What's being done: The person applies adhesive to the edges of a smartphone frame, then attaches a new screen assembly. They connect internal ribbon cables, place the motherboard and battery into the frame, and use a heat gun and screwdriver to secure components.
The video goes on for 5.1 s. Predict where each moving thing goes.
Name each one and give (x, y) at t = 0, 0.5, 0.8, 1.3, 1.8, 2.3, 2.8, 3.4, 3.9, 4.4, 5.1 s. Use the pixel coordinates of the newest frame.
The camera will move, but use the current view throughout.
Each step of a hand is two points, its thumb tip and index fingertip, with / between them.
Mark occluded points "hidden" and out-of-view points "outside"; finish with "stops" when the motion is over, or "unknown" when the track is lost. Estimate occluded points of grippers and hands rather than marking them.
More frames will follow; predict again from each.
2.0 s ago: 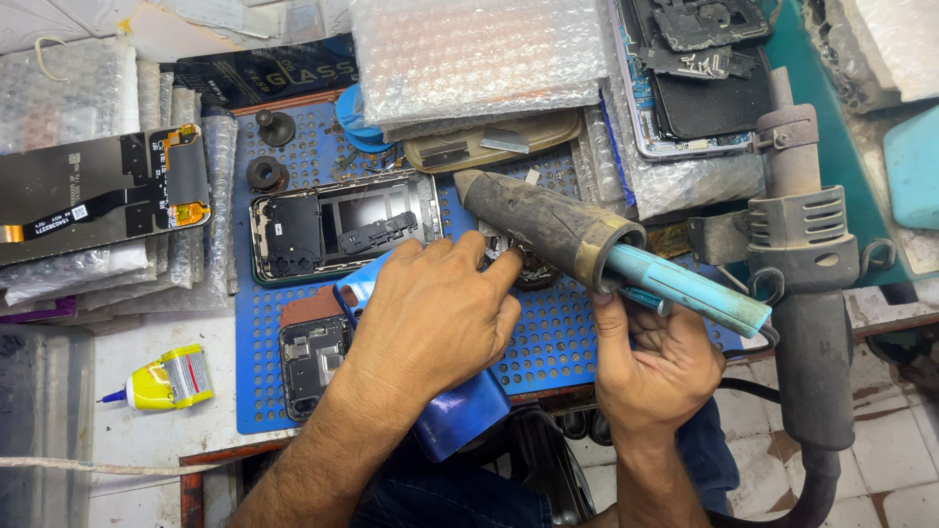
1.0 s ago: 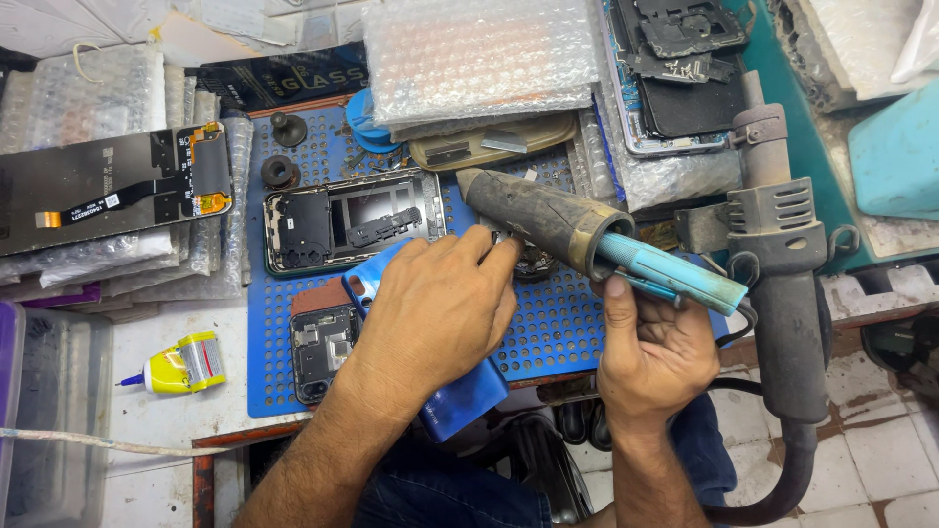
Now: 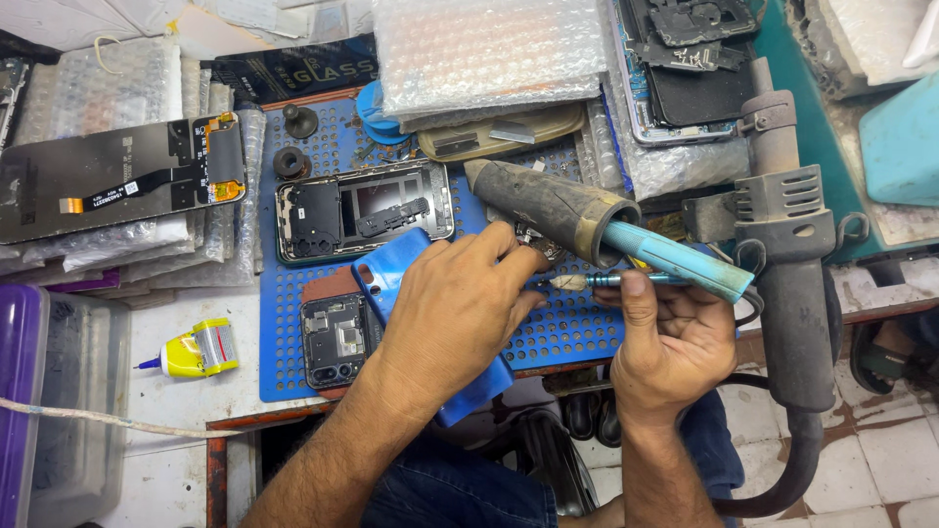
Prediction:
slim metallic blue precision screwdriver: (624, 280) (618, 282) (626, 274) (648, 275) (632, 271) (641, 273) (631, 272) (629, 265) (634, 267) (645, 270) (628, 292)
left hand: (541, 306)/(535, 267) (544, 315)/(535, 282) (543, 286)/(522, 274) (522, 244)/(511, 245) (512, 252)/(516, 244) (513, 254)/(519, 244) (536, 277)/(528, 249) (534, 266)/(527, 252) (524, 256)/(522, 251) (526, 257)/(518, 249) (518, 306)/(504, 293)
right hand: (636, 275)/(665, 258) (637, 274)/(664, 258) (650, 275)/(684, 252) (621, 271)/(648, 257) (605, 268)/(629, 255) (629, 269)/(658, 252) (641, 271)/(673, 252) (644, 269)/(674, 251) (616, 260)/(638, 243) (623, 264)/(645, 247) (636, 294)/(661, 265)

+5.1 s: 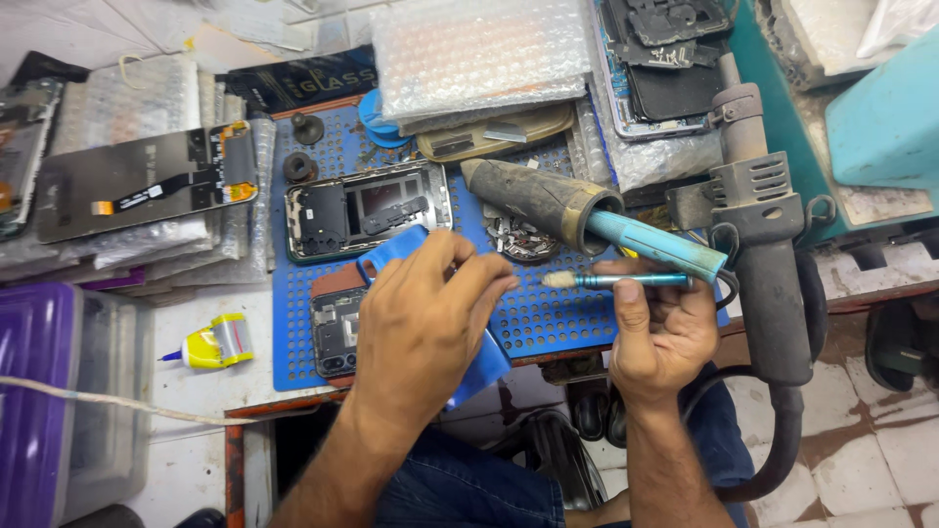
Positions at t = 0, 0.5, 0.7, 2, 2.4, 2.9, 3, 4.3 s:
slim metallic blue precision screwdriver: (619, 280) (515, 419) (473, 430) (335, 266) (324, 243) (308, 264) (303, 264) (300, 264)
left hand: (513, 291)/(500, 279) (441, 427)/(412, 418) (408, 438)/(378, 431) (389, 384)/(291, 335) (406, 368)/(328, 303) stops
right hand: (626, 281)/(650, 255) (512, 429)/(613, 396) (472, 442)/(546, 421) (348, 279)/(333, 237) (338, 260)/(317, 210) (324, 276)/(280, 234) (322, 278)/(276, 239) (318, 288)/(274, 240)

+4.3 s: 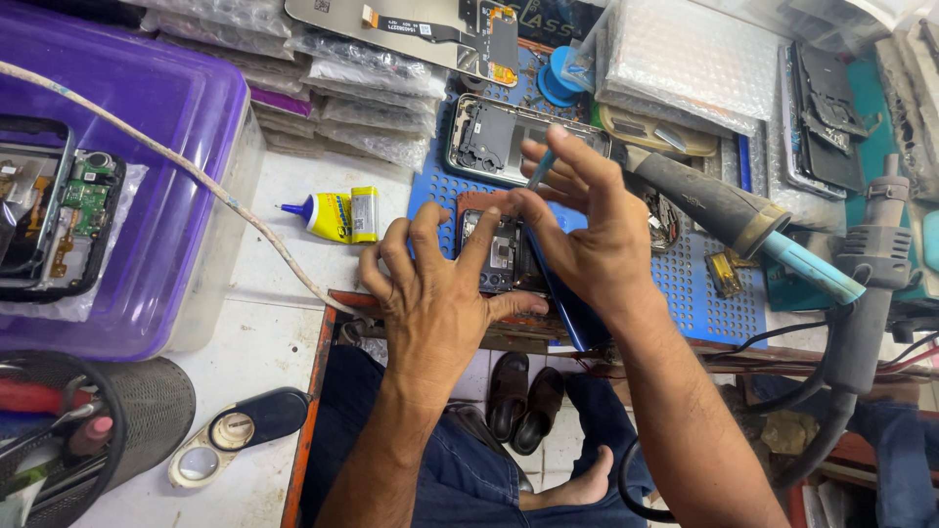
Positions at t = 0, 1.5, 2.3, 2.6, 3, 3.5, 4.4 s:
slim metallic blue precision screwdriver: (541, 170) (749, 314) (742, 292) (752, 300) (734, 298) (759, 312) (756, 303)
left hand: (545, 310)/(494, 219) (656, 242)/(678, 228) (667, 247)/(679, 230) (667, 246)/(678, 231) (680, 254)/(688, 230) (683, 249)/(675, 244) (648, 228)/(672, 227)
right hand: (521, 200)/(558, 137) (725, 301)/(799, 330) (723, 284)/(783, 305) (736, 287)/(790, 319) (740, 295)/(793, 320) (755, 303)/(807, 339) (753, 298)/(805, 330)

